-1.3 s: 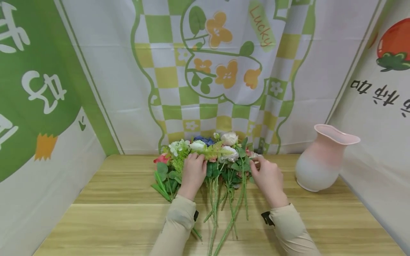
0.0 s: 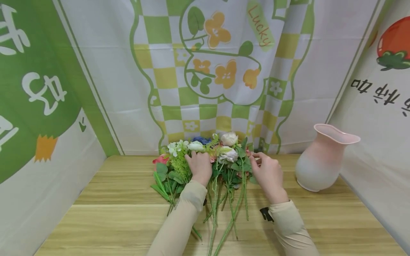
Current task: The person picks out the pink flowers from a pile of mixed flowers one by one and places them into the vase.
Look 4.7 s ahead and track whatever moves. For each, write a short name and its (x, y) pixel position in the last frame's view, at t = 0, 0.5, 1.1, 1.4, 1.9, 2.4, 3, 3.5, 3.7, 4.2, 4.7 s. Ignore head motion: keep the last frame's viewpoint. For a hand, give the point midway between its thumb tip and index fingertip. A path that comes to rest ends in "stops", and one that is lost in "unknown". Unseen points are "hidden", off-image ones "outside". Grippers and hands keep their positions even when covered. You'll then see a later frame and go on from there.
pink peony stem with two blooms and a bud: (213, 159) (214, 159) (213, 157) (213, 156) (214, 154) (216, 152) (220, 144) (222, 140) (221, 138) stops
left hand: (201, 162) (201, 162) (201, 161) (202, 160) (203, 157) (206, 154) (212, 146) (213, 139) (212, 140) (209, 141) (208, 143)
right hand: (244, 155) (248, 155) (249, 154) (248, 155) (243, 155) (244, 154) (243, 151) (241, 149) (240, 148) (236, 147) (226, 149)

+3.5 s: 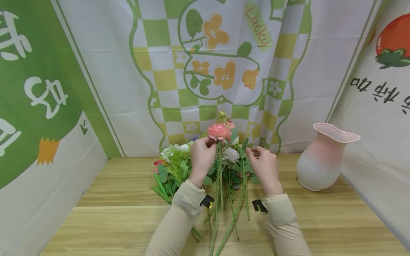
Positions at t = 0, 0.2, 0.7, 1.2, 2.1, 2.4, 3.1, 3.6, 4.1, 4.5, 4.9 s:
pink peony stem with two blooms and a bud: (222, 140) (221, 139) (221, 137) (220, 137) (217, 139) (218, 139) (222, 136) (237, 126) (251, 114) (267, 102) (282, 90)
left hand: (213, 140) (212, 141) (209, 141) (208, 144) (206, 148) (206, 148) (203, 148) (183, 154) (164, 159) (152, 163) (140, 167)
right hand: (241, 149) (239, 148) (236, 147) (226, 149) (220, 157) (220, 156) (224, 154) (235, 145) (249, 133) (262, 122) (276, 112)

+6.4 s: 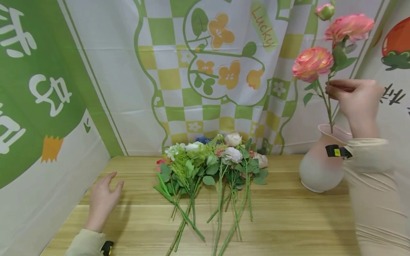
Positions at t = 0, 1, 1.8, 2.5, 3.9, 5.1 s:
pink peony stem with two blooms and a bud: (329, 60) (332, 86) (330, 99) (331, 102) (322, 110) (321, 113)
left hand: (117, 176) (111, 177) (103, 179) stops
right hand: (320, 83) (323, 109) (324, 121) (321, 126) (325, 126) (314, 127)

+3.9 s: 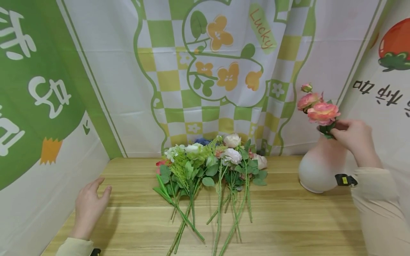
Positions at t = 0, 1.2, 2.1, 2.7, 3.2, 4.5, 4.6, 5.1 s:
right hand: (323, 126) (313, 127) (322, 125) (298, 129) (276, 138) (256, 152) (254, 153) (250, 156)

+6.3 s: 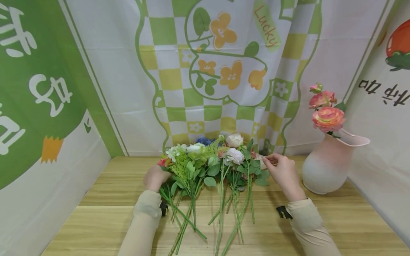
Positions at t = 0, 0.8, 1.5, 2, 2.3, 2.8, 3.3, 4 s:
coral-pink rose: (166, 168) (163, 158) (159, 148) (157, 143) (155, 141) (160, 140) (173, 140) (194, 143)
left hand: (162, 174) (157, 165) (156, 150) (156, 143) (157, 140) (164, 138) (177, 138) (198, 141)
right hand: (257, 158) (258, 157) (257, 156) (255, 154) (252, 153) (246, 152) (242, 149) (238, 146)

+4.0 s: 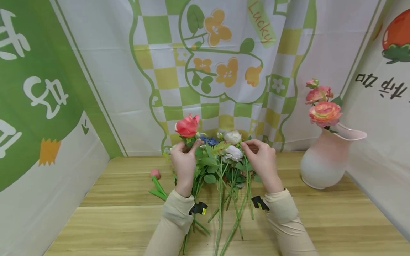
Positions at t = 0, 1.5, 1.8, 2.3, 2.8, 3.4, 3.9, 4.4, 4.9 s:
coral-pink rose: (191, 142) (207, 147) (208, 147) (212, 148) (212, 149) (213, 148) (222, 145) (244, 133) (264, 122)
left hand: (196, 140) (210, 144) (211, 144) (212, 145) (212, 145) (215, 146) (206, 148) (192, 152) (180, 155)
right hand: (235, 144) (219, 155) (219, 155) (220, 157) (220, 160) (222, 159) (230, 155) (249, 144) (266, 133)

